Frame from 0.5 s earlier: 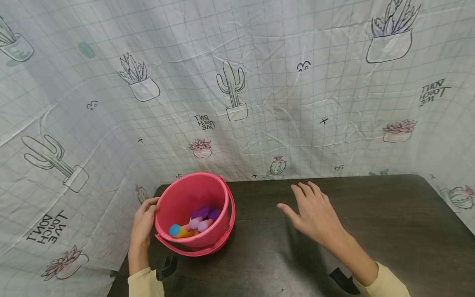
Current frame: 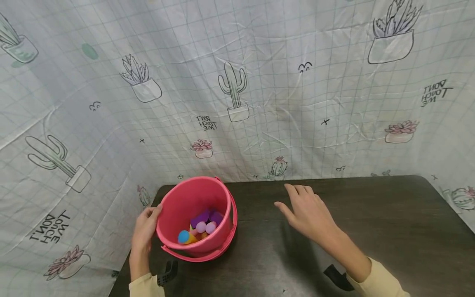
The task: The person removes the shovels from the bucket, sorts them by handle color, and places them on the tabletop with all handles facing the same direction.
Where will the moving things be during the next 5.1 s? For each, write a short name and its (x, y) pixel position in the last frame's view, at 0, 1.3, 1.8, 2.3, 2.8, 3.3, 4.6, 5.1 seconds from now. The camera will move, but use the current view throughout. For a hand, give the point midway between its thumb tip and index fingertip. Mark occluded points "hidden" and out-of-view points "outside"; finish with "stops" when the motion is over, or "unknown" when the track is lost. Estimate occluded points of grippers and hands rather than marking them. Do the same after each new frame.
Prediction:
right hand: (289, 194) (219, 200) (205, 208) (202, 223) (206, 232) (207, 232) (207, 220) (209, 217)

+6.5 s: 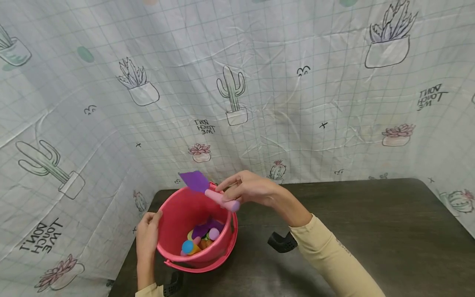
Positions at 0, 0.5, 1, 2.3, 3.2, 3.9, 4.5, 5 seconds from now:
purple shovel with pink handle: (209, 192) (221, 179) (229, 172) (265, 171) (278, 180) (282, 189) (286, 198) (287, 201)
right hand: (227, 195) (239, 190) (247, 182) (276, 178) (288, 188) (291, 197) (294, 207) (296, 210)

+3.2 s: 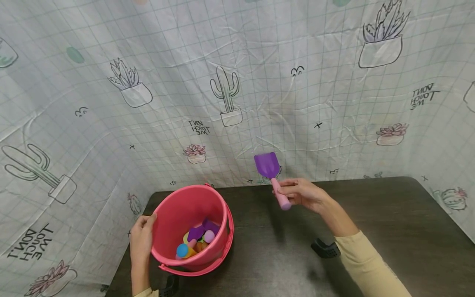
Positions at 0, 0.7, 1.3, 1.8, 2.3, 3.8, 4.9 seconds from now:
purple shovel with pink handle: (274, 181) (278, 189) (281, 199) (282, 201) (285, 203) stops
right hand: (284, 188) (287, 197) (290, 208) (292, 210) (294, 211) (295, 213) (296, 206)

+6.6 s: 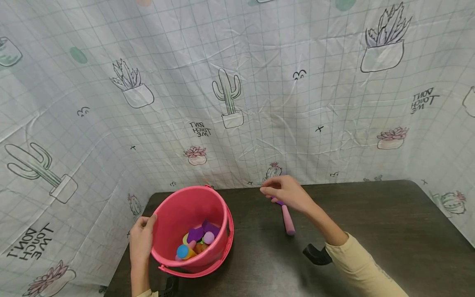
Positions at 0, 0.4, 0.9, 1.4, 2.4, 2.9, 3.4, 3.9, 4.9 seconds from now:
right hand: (269, 188) (263, 187) (259, 186) (251, 189) (227, 199) (218, 207) (211, 214) (208, 219) (209, 234)

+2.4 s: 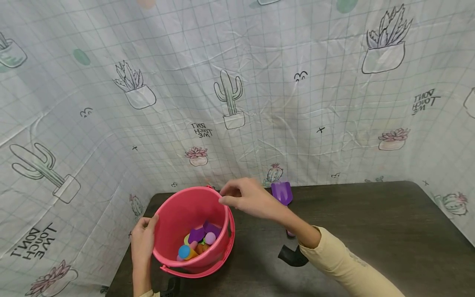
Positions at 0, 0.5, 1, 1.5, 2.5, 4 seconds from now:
right hand: (228, 199) (219, 207) (213, 214) (209, 219) (210, 234) unknown

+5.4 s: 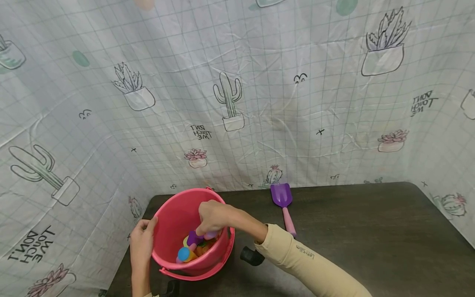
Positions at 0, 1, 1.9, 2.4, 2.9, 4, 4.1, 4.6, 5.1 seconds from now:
purple shovel with pink handle: (207, 234) (207, 236) (203, 233) (203, 231) (201, 221) (214, 194) (216, 193) (230, 182) (244, 177)
right hand: (213, 231) (218, 231) (216, 223) (217, 221) (217, 213) (234, 200) (234, 198) (246, 190) (256, 185)

